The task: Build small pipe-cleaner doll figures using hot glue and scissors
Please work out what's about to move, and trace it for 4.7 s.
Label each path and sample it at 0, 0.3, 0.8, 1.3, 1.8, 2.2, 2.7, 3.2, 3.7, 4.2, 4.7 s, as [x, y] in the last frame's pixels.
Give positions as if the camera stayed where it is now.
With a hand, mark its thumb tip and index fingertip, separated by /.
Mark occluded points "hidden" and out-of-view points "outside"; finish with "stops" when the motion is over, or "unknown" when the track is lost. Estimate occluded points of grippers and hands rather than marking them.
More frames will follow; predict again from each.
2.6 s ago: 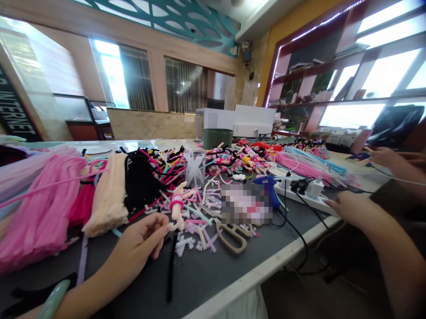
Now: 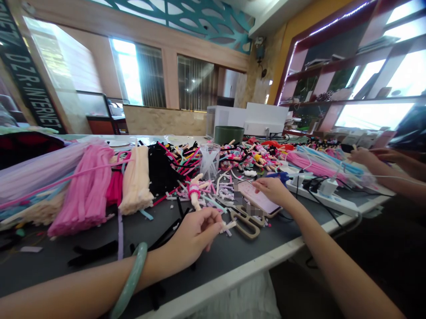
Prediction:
small cream pipe-cleaner piece: [226, 227] [226, 227] [227, 228] [227, 227] [227, 228] [226, 226] [217, 218] [215, 216] [217, 217] [216, 214] [217, 212]
left hand: [223, 223]/[220, 230] [223, 224]/[219, 231] [223, 223]/[219, 231] [224, 224]/[219, 232] [223, 224]/[220, 230] [222, 221]/[219, 228] [217, 213]/[215, 223] [212, 214]/[212, 221] [214, 215]/[212, 222] [213, 210]/[212, 215] [215, 210]/[214, 212]
right hand: [254, 181]/[257, 192] [257, 178]/[259, 188] [258, 192]/[276, 205] [261, 184]/[261, 189] [260, 184]/[258, 190] [255, 181]/[254, 186] [223, 208]/[220, 196] [222, 217]/[218, 210] [223, 217]/[220, 212] [223, 218]/[221, 219] [223, 218]/[225, 222]

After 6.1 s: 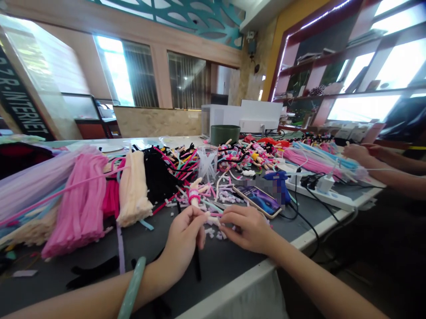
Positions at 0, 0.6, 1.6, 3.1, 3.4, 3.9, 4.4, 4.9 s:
small cream pipe-cleaner piece: [212, 219] [219, 236] [221, 235] [222, 235] [222, 235] [222, 236] [224, 234] [220, 225]
left hand: [209, 213]/[205, 222] [216, 227]/[211, 235] [218, 229]/[213, 235] [219, 228]/[214, 237] [221, 228]/[214, 236] [220, 228]/[215, 236] [221, 227]/[216, 234] [219, 220]/[216, 226]
right hand: [225, 226]/[222, 225] [247, 179]/[248, 176] unknown

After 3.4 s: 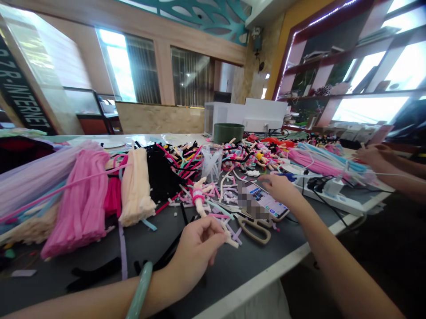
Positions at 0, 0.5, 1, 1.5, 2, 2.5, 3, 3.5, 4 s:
small cream pipe-cleaner piece: [230, 240] [230, 241] [232, 239] [227, 229] stops
left hand: [228, 233]/[222, 241] [228, 232]/[222, 240] [229, 231]/[223, 239] [227, 224]/[223, 229] [225, 226]/[222, 233] [228, 226]/[222, 233] [226, 226]/[222, 232] [223, 224]/[221, 230] [227, 229]/[224, 236]
right hand: [265, 182]/[259, 181] [263, 184]/[253, 183] [269, 187]/[264, 184] [230, 253]/[225, 219] [233, 237]/[228, 221] [233, 234]/[230, 223] [236, 224]/[232, 227] [234, 228]/[231, 231] [237, 229]/[233, 237]

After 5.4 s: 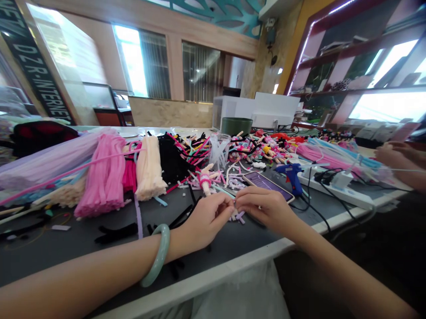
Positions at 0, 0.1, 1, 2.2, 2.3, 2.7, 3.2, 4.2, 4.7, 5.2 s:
small cream pipe-cleaner piece: [234, 207] [234, 207] [233, 208] [232, 203] [232, 204] [235, 206] [237, 211] hidden hidden [252, 246]
left hand: [233, 207]/[232, 215] [234, 207]/[233, 214] [233, 206]/[233, 214] [234, 207]/[231, 202] [233, 206]/[231, 202] [230, 211]/[232, 207] [232, 212]/[234, 210] unknown
right hand: [242, 206]/[236, 211] [242, 206]/[236, 212] [242, 206]/[233, 209] [245, 201]/[239, 202] [245, 202]/[238, 202] [244, 205]/[240, 206] [247, 207]/[242, 209] unknown

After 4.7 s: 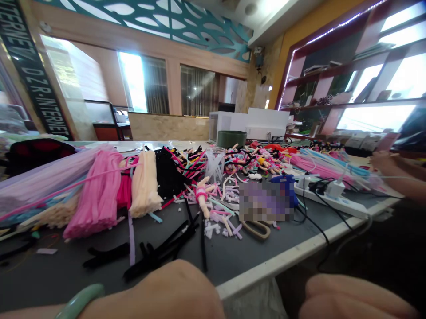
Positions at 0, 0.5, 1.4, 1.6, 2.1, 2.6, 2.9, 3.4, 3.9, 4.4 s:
small cream pipe-cleaner piece: hidden [244, 265] [237, 252] [240, 256] [242, 247] [244, 241] [246, 237] [248, 236] [241, 239] [236, 234]

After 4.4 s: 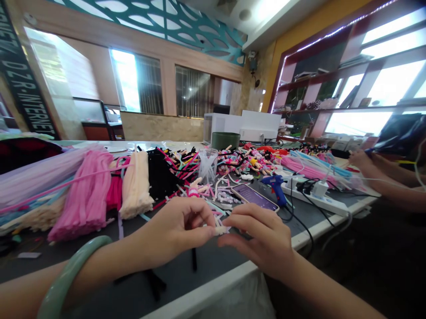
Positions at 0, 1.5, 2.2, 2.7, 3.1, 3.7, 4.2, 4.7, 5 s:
small cream pipe-cleaner piece: [222, 230] [216, 225] [216, 228] [216, 230] [217, 230] [213, 219] stops
blue hot glue gun: [275, 183] [275, 183] [275, 183] [273, 182] [296, 187] [265, 235] [262, 230] stops
left hand: [218, 231]/[210, 236] [222, 226]/[213, 234] [219, 234]/[209, 235] [220, 235]/[212, 240] [220, 233]/[214, 237] [215, 220]/[212, 223] stops
right hand: [220, 242]/[225, 225] [215, 221]/[217, 224] [280, 188]/[287, 196] [272, 191]/[278, 193] [283, 194]/[289, 199] [254, 245]/[251, 242] [253, 243]/[250, 243] [254, 244]/[252, 247] [256, 244]/[255, 250]

